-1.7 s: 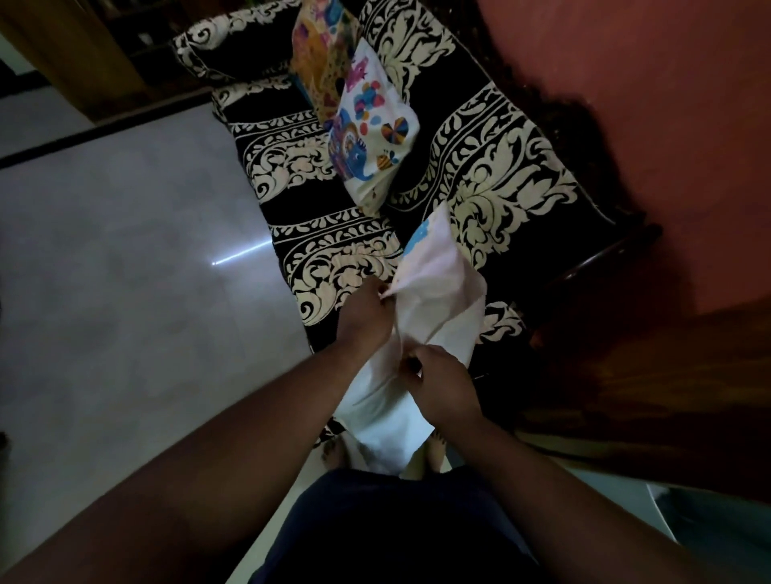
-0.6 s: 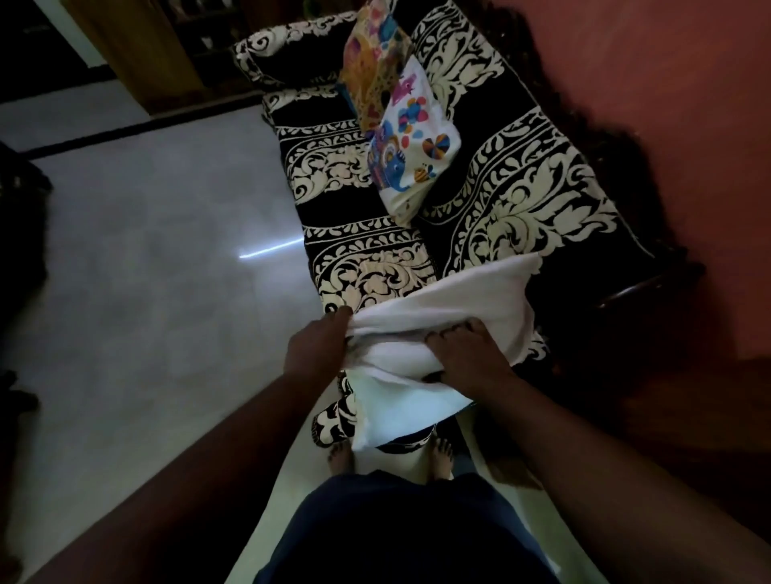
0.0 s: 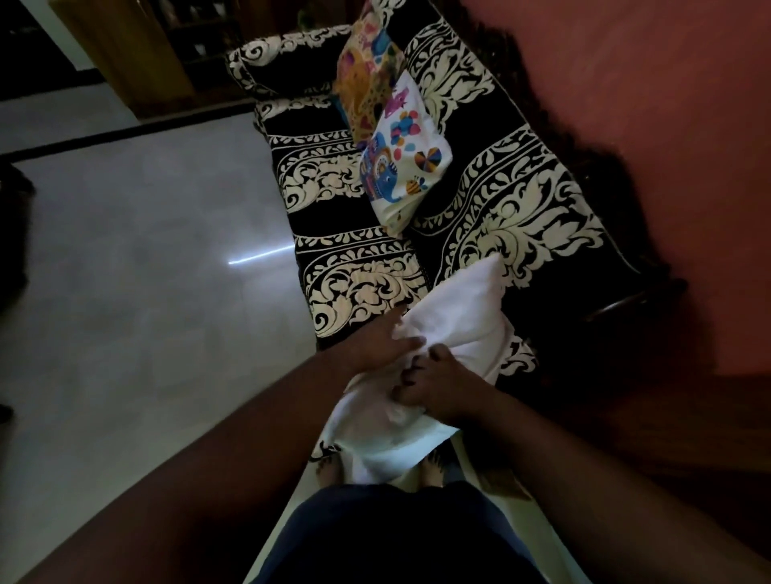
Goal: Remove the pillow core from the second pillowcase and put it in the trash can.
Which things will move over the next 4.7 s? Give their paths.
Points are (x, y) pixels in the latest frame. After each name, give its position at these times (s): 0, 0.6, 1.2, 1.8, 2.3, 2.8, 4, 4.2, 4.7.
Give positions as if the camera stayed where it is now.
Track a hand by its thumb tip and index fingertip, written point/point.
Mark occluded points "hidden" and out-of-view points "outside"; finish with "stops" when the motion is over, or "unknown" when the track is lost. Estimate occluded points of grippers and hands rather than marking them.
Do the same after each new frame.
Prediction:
cream pillowcase with blue cloud and elephant print: (424, 355) (436, 368) (408, 415) (438, 310) (397, 305) (373, 296) (403, 314) (402, 319) (361, 335)
white pillow core: (392, 403) (436, 404) (476, 403) (540, 261) (515, 299) (531, 289) (508, 332) (525, 333) (455, 329)
left hand: (424, 338)/(409, 308) (466, 321)/(464, 298) (462, 351)/(448, 322) (405, 193)/(398, 186) (337, 181)/(335, 203) (216, 216)/(229, 238) (365, 227)/(354, 235) (367, 235)/(352, 255) (321, 232)/(318, 245)
right hand: (413, 402)/(400, 400) (425, 373)/(475, 326) (460, 375)/(500, 349) (534, 270)/(538, 228) (481, 298)/(503, 218) (539, 232)/(550, 225) (469, 279)/(470, 253) (497, 274)/(502, 249) (496, 266)/(499, 253)

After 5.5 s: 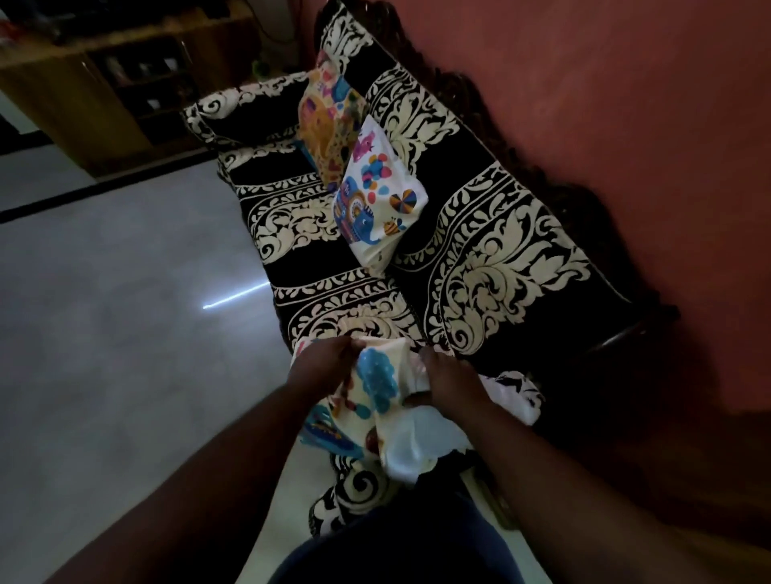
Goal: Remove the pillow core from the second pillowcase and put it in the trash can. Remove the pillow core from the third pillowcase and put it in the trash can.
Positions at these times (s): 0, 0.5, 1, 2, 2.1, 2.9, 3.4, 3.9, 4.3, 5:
cream pillowcase with blue cloud and elephant print: (367, 403) (424, 355) (370, 337) (403, 338) (404, 347) (412, 354) (489, 449) outside outside outside
white pillow core: (440, 424) (511, 350) (472, 300) (447, 319) stops
left hand: (359, 344)/(354, 364) (392, 304)/(393, 315) (359, 308)/(356, 325) (386, 332)/(381, 345) (385, 340)/(382, 354) (401, 336)/(398, 348) (457, 479)/(429, 407) outside outside outside
right hand: (400, 405)/(421, 358) (474, 319)/(475, 289) (476, 257)/(484, 252) (458, 350)/(488, 309) (475, 338)/(503, 345) (421, 356)/(439, 326) (558, 452)/(538, 438) outside outside outside

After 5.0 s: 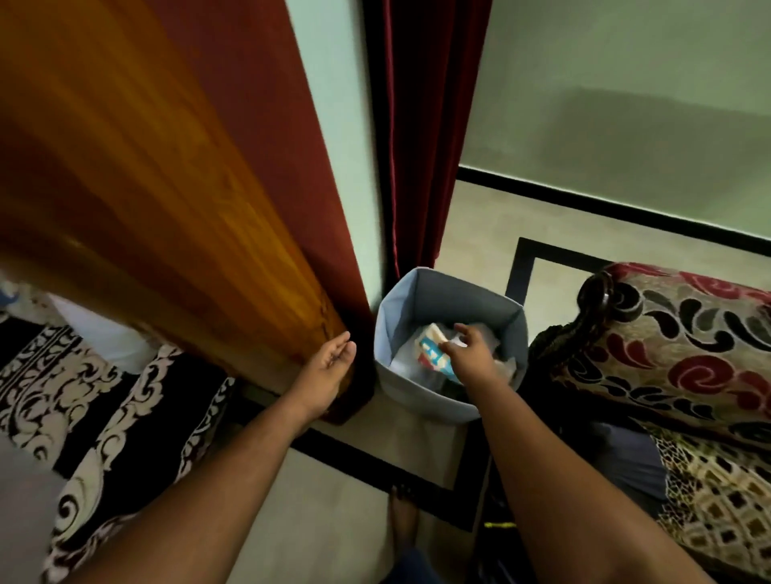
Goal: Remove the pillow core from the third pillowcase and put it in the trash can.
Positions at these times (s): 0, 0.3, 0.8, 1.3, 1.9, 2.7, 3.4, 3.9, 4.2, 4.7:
left hand: (355, 343)/(351, 331) (189, 375)/(208, 349) outside outside outside outside outside outside outside outside
right hand: (443, 349)/(455, 331) (303, 335)/(324, 312) outside outside outside outside/(5, 232) outside outside outside outside

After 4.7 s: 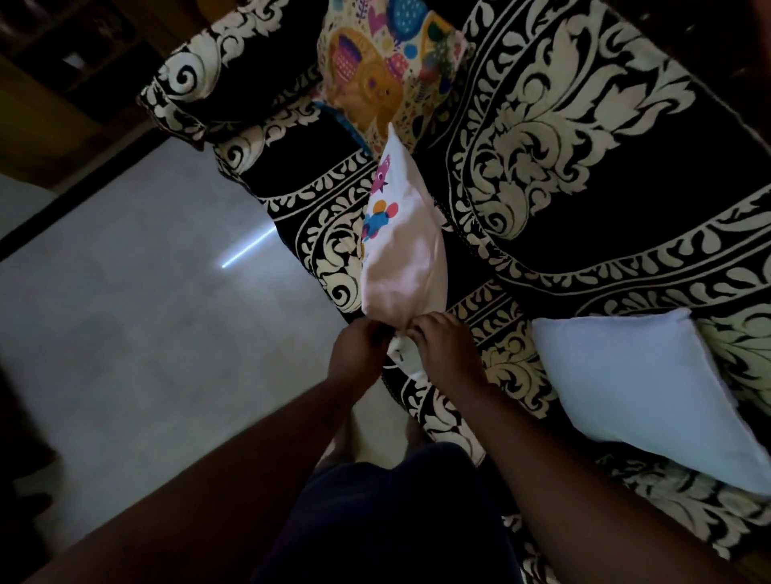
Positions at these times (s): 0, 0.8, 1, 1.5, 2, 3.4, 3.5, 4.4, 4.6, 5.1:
white pillowcase with balloons and pink bird print: (401, 247) (400, 264) (394, 323) (334, 323) (258, 248) (345, 279) (347, 277) (258, 334) (255, 357) (236, 336)
white pillow core: hidden hidden hidden hidden hidden (334, 295) (320, 266) (165, 364) (158, 357) (149, 366)
left hand: (394, 329)/(390, 331) (379, 312)/(384, 329) (359, 306)/(360, 324) (226, 280)/(250, 304) outside (304, 280)/(301, 312) (297, 264)/(300, 298) (73, 327)/(81, 306) outside (98, 275)/(122, 263)
right hand: (412, 331)/(413, 333) (391, 318)/(392, 319) (386, 310)/(389, 311) (386, 262)/(391, 262) (463, 212)/(464, 211) (337, 250)/(392, 213) (296, 330)/(391, 253) (150, 148)/(253, 105) (268, 181)/(282, 175) (53, 268)/(187, 212)

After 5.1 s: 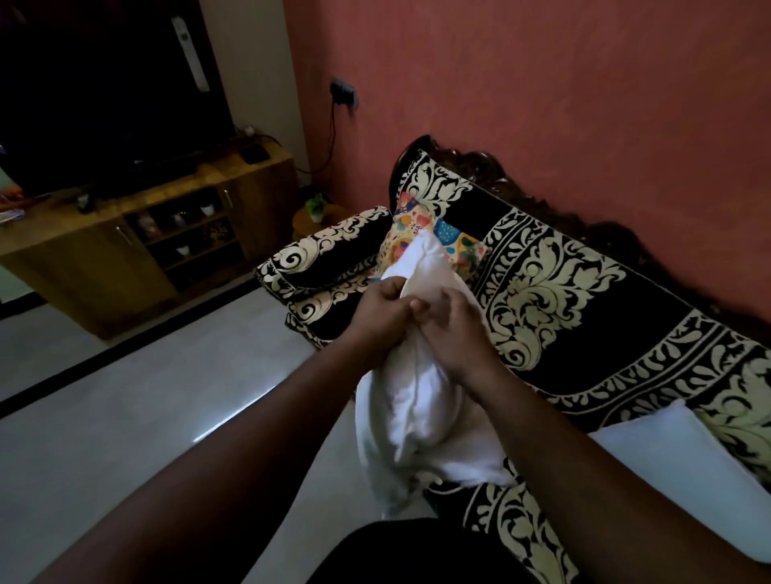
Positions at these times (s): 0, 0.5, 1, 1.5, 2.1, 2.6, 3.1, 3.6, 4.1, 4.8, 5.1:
white pillowcase with balloons and pink bird print: (422, 379) (401, 339) (409, 332) (455, 321) (432, 365) (463, 391) (430, 386) (411, 387) (407, 378) (481, 333) (483, 338)
white pillow core: (419, 367) (417, 321) (448, 307) (482, 298) (528, 325) (540, 340) (523, 346) (536, 291) (523, 369) (511, 342) (519, 348)
left hand: (422, 308)/(421, 308) (448, 292)/(423, 311) (328, 254)/(315, 277) (344, 254)/(351, 267) (314, 281)/(315, 298) (421, 280)/(431, 289) (362, 303)/(358, 314) (374, 311)/(369, 322) (418, 317)/(412, 318) (472, 312)/(469, 315) (477, 312)/(477, 314)
right hand: (419, 299)/(443, 290) (418, 337)/(429, 309) (482, 309)/(478, 306) (542, 225)/(515, 246) (606, 262)/(596, 272) (608, 291)/(592, 284) (579, 298)/(591, 290) (643, 255)/(659, 248) (560, 332)/(577, 333) (547, 319)/(558, 337) (550, 330)/(583, 359)

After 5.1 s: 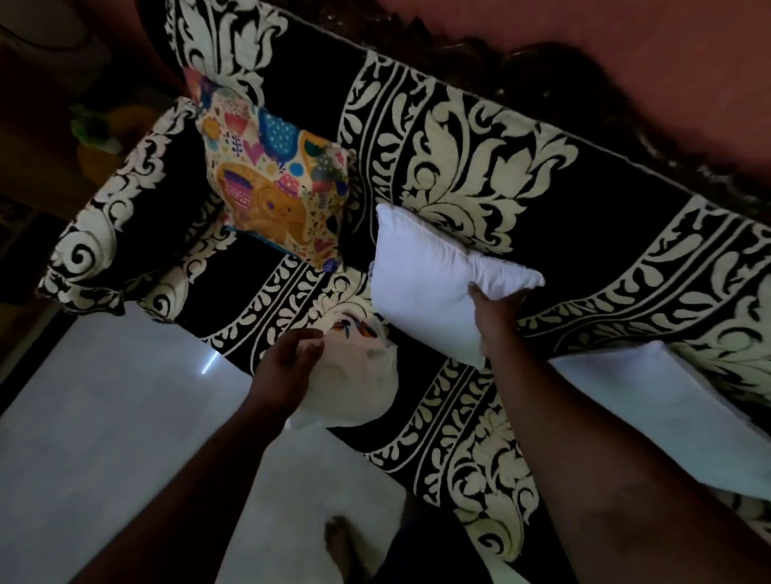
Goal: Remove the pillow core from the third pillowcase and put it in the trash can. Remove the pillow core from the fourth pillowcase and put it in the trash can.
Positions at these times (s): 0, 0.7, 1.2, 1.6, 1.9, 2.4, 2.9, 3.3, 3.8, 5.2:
white pillowcase with balloons and pink bird print: (346, 373) outside outside hidden outside outside outside outside outside hidden
white pillow core: (440, 287) (446, 301) stops
left hand: (319, 342)/(324, 339) outside/(399, 544) outside unknown
right hand: (467, 277)/(523, 293) outside outside unknown

